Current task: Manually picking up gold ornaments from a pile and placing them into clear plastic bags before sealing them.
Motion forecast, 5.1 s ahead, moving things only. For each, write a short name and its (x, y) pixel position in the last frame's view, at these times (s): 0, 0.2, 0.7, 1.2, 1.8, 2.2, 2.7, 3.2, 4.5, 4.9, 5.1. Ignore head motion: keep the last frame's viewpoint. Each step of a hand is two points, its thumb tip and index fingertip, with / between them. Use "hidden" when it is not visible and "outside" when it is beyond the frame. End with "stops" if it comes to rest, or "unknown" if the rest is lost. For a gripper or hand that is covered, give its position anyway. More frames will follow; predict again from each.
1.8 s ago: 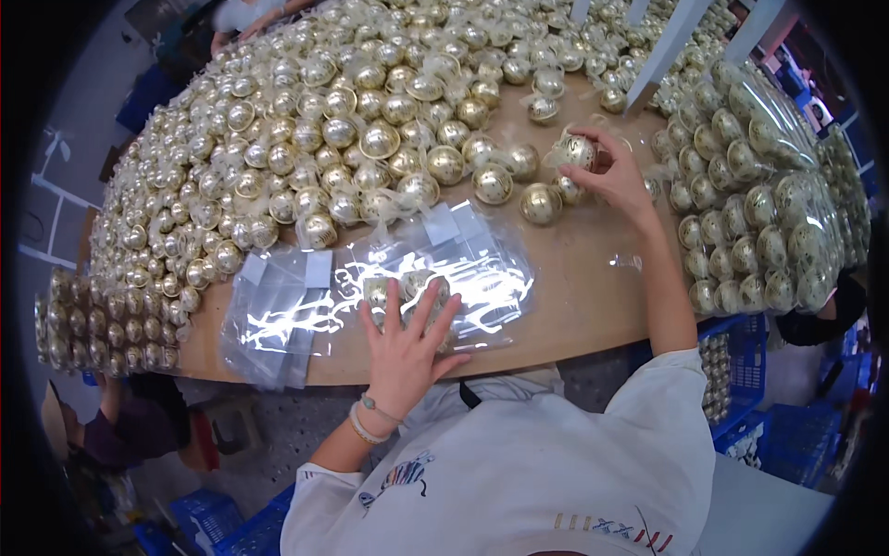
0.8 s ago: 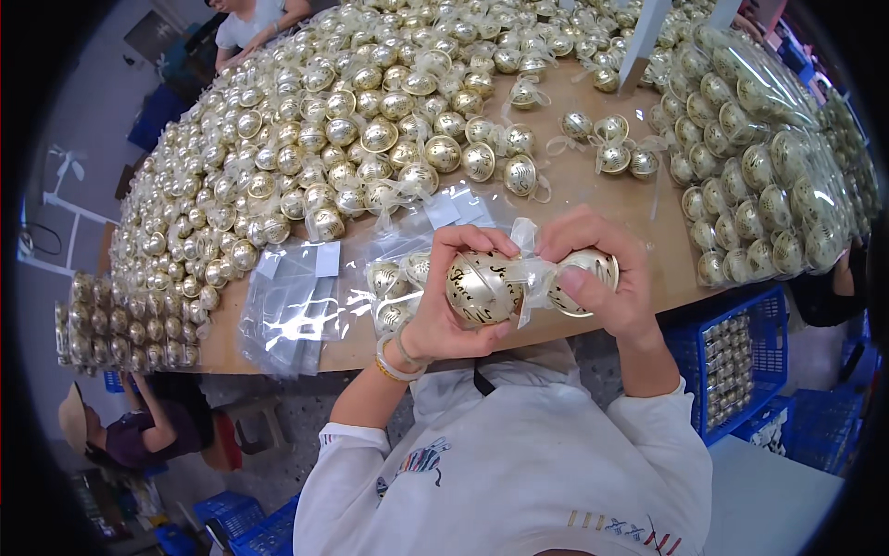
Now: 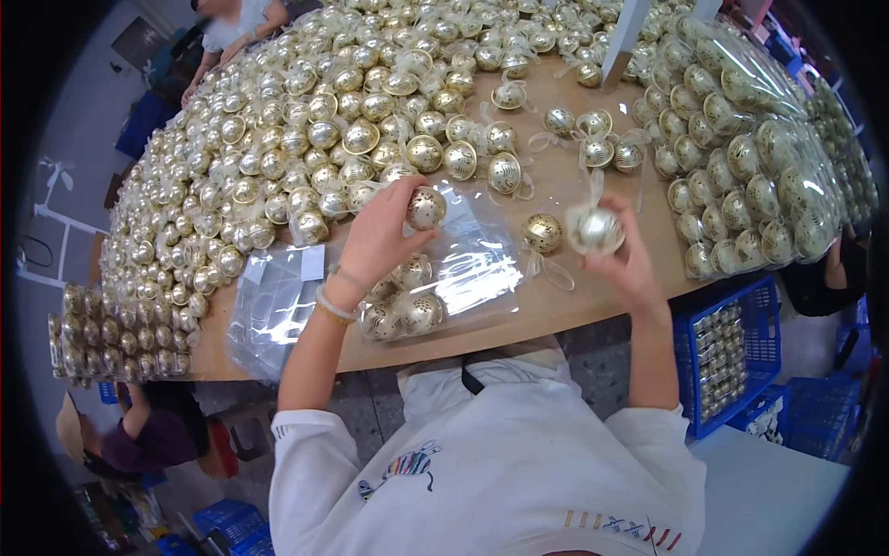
clear plastic box of gold ornaments: (438, 289) (438, 289) (438, 289) (438, 289) (438, 289) (438, 289) (442, 297) (434, 267) (450, 271) (450, 268) (450, 282)
gold bell ornament with ribbon: (425, 208) (417, 228) stops
gold bell ornament with ribbon: (597, 231) (573, 304) (531, 287) (541, 261) (457, 274) (454, 268) (451, 267) hidden hidden hidden hidden
gold bell ornament with ribbon: (543, 232) (543, 232) (543, 232) (543, 232) (543, 232) (526, 197) (475, 306) (443, 253) (467, 260) (456, 252) (451, 267)
left hand: (441, 238)/(424, 187) (444, 279)/(423, 199) (441, 347)/(444, 287) (449, 346)/(448, 284) (448, 347)/(453, 285) (462, 339)/(469, 278) (465, 337)/(463, 268) (445, 336)/(353, 315) (406, 200)/(422, 189) (422, 326)/(390, 290) (419, 326)/(402, 302)
right hand: (594, 230)/(598, 200) (568, 326)/(578, 274) (528, 311)/(538, 271) (537, 288)/(539, 248) (474, 298)/(465, 260) (535, 209)/(558, 187) (509, 296)/(495, 279) (462, 293)/(473, 214) (486, 305)/(486, 222) (484, 294)/(499, 235) (493, 287)/(488, 252)

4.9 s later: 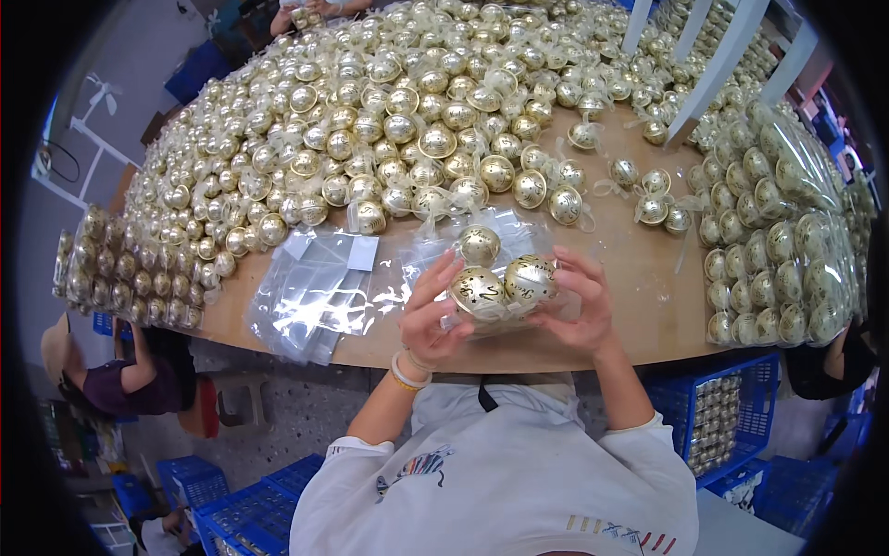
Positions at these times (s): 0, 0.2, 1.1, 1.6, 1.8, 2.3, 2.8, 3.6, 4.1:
clear plastic box of gold ornaments: (501, 291) (500, 304) (506, 302) (503, 290) (624, 224) (837, 135) hidden hidden hidden
left hand: (471, 341)/(450, 300) (472, 340)/(461, 314) (491, 301)/(479, 284) (494, 307)/(496, 285) (484, 258)/(480, 216) (471, 342)/(472, 301) (475, 325)/(488, 307) (523, 273)/(516, 264) (535, 254)/(515, 249)
right hand: (530, 321)/(562, 271) (544, 317)/(553, 285) (527, 312)/(523, 295) (451, 333)/(533, 288) (586, 266)/(659, 216) unknown

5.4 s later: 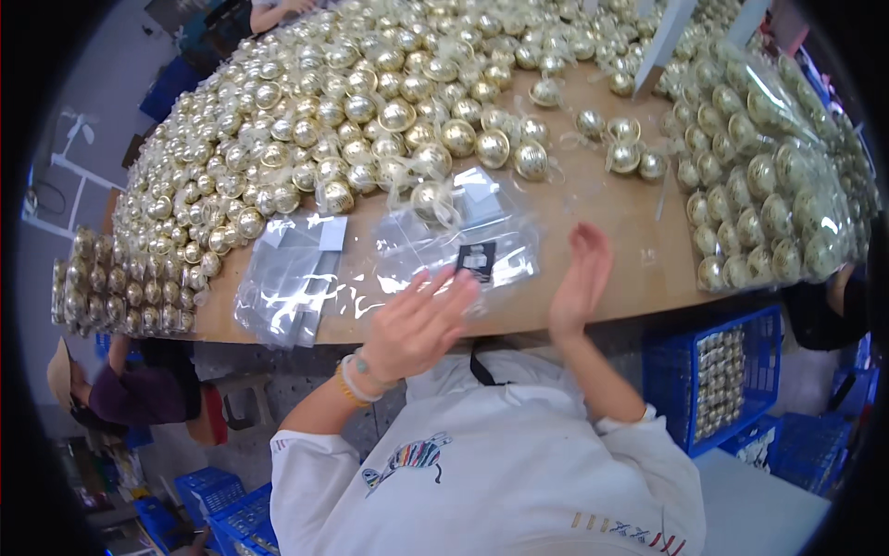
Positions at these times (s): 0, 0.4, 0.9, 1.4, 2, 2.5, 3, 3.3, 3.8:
clear plastic folding box: (479, 271) (444, 243) (472, 275) (488, 275) (496, 303) (480, 318) (485, 314) (471, 318) (461, 295)
gold bell ornament with ribbon: (531, 160) (531, 160) (531, 160) (531, 160) (531, 160) (531, 160) (531, 160) (531, 160) (568, 191)
left hand: (467, 331)/(476, 289) (404, 281)/(383, 222) (424, 339)/(426, 299) (459, 312)/(452, 296) (491, 322)/(487, 322) (472, 325)/(463, 310) (481, 367)/(474, 335) (487, 358)/(475, 335) (420, 314)/(394, 287)
right hand: (571, 256)/(587, 215) (484, 269)/(527, 183) (499, 325)/(505, 295) (549, 290)/(551, 279) (530, 327)/(523, 303) (517, 316)/(514, 302) (528, 342)/(512, 309) (531, 327)/(520, 301) (563, 211)/(567, 178)

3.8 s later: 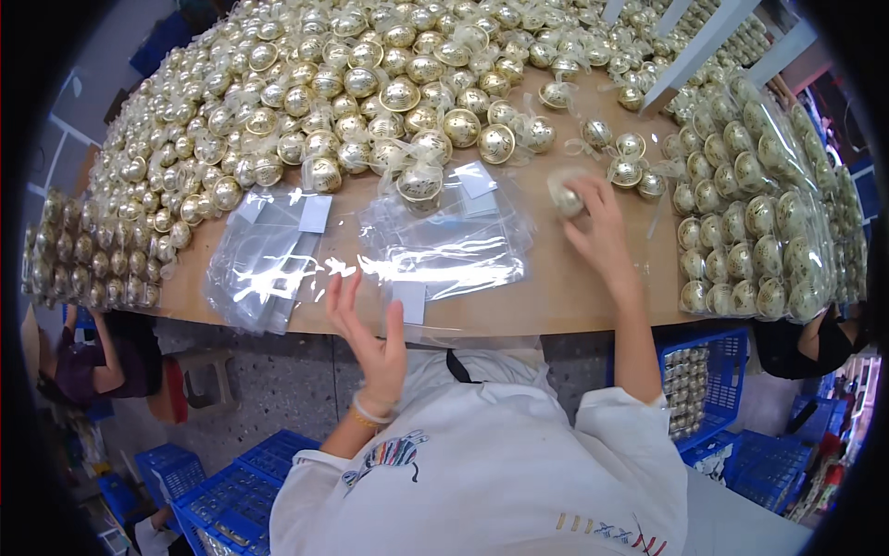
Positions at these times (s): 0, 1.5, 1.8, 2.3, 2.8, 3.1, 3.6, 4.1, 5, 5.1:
clear plastic folding box: (451, 295) (449, 268) (442, 265) stops
gold bell ornament with ribbon: (567, 197) (380, 243) stops
gold bell ornament with ribbon: (496, 143) (494, 143) (547, 244) (416, 297) (400, 285) (400, 285) (400, 285) hidden hidden hidden
gold bell ornament with ribbon: (461, 128) (461, 128) (461, 128) (461, 128) (457, 126) (419, 113) (550, 242) (434, 254) (429, 249) (429, 247)
gold bell ornament with ribbon: (431, 147) (431, 147) (431, 147) (431, 147) (431, 147) (441, 157) (464, 160) stops
gold bell ornament with ribbon: hidden hidden hidden hidden hidden hidden (539, 194) (522, 155) stops
left hand: (402, 309)/(376, 277) (440, 318)/(426, 241) (437, 317)/(387, 224) (441, 324)/(431, 252) (449, 321)/(443, 257) (450, 322)/(444, 259) (445, 318)/(438, 252) (446, 320)/(444, 258) (450, 328)/(437, 251) (455, 323)/(443, 249)
right hand: (558, 216)/(566, 183) (487, 136)/(522, 151) (548, 262)/(557, 224) (426, 311)/(411, 267) (438, 128)/(464, 121) (428, 143)/(442, 103) (540, 267)/(560, 228) (461, 268)/(454, 239) (453, 247)/(444, 235) (457, 241)/(445, 232)

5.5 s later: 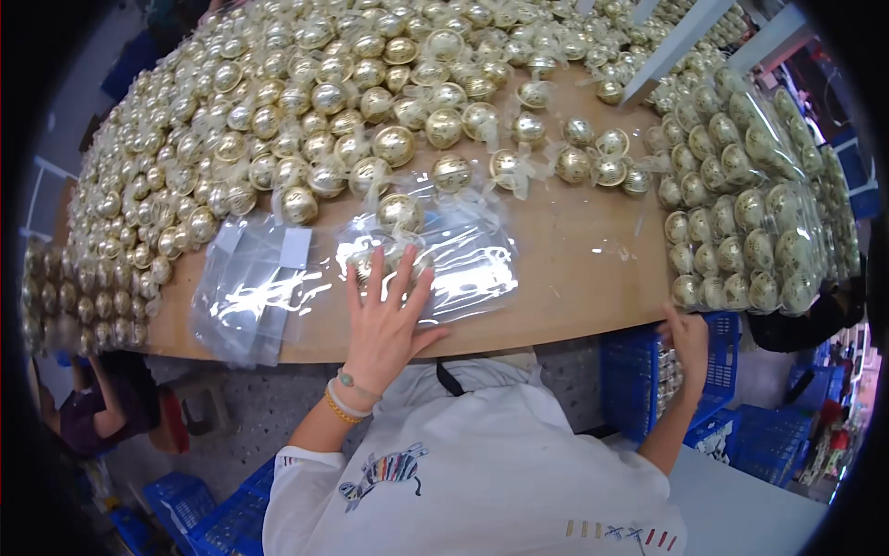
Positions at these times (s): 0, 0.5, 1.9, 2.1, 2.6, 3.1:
gold bell ornament with ribbon: (451, 174) (451, 174) (451, 174) (451, 174) (451, 174) (494, 256)
gold bell ornament with ribbon: hidden hidden (514, 268) (472, 294) (424, 306) (424, 306)
left hand: (442, 332)/(427, 271) (440, 332)/(425, 274) (440, 330)/(427, 271) (442, 334)/(427, 274) (443, 331)/(459, 288) (437, 335)/(453, 290)
right hand: (653, 309)/(651, 325) (612, 95)/(623, 93) (510, 288)/(521, 248) (488, 312)/(471, 274) (508, 199)/(488, 178) (501, 282)/(506, 236)

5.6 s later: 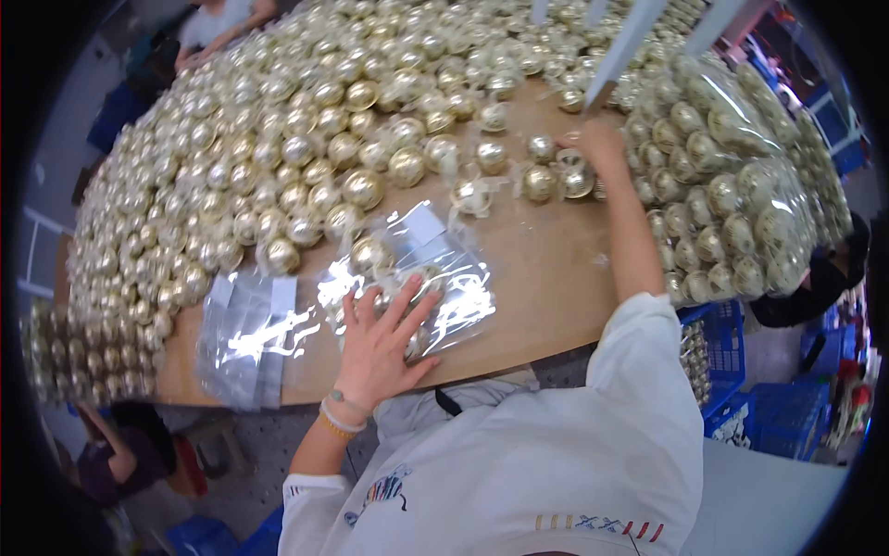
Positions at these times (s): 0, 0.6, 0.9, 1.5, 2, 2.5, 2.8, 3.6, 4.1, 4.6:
clear plastic folding box: (414, 306) (410, 313) (409, 310) (418, 329) (422, 330) (422, 333) (414, 328) (403, 335) (401, 331) (410, 329)
gold bell ornament with ribbon: (428, 282) (424, 283) (400, 279) hidden hidden hidden hidden hidden hidden hidden
gold bell ornament with ribbon: (571, 157) (451, 310) (418, 331) (428, 349) (442, 346) (441, 348) (427, 339) hidden hidden (393, 341)
left hand: (434, 360)/(433, 296) (438, 352)/(423, 283) (436, 354)/(393, 288) (405, 293)/(408, 268) (393, 303)/(423, 278) (395, 282)/(417, 270) (364, 362)/(314, 331) (394, 338)/(383, 335) (388, 319)/(383, 322) (404, 351)/(388, 331)
right hand: (570, 140)/(591, 131) (483, 317)/(462, 295) (483, 309)/(490, 258) (441, 361)/(440, 282) (456, 364)/(439, 288) (462, 367)/(440, 295) (446, 357)/(483, 308) (443, 343)/(427, 329) (420, 321)/(414, 309) (435, 338)/(421, 319)

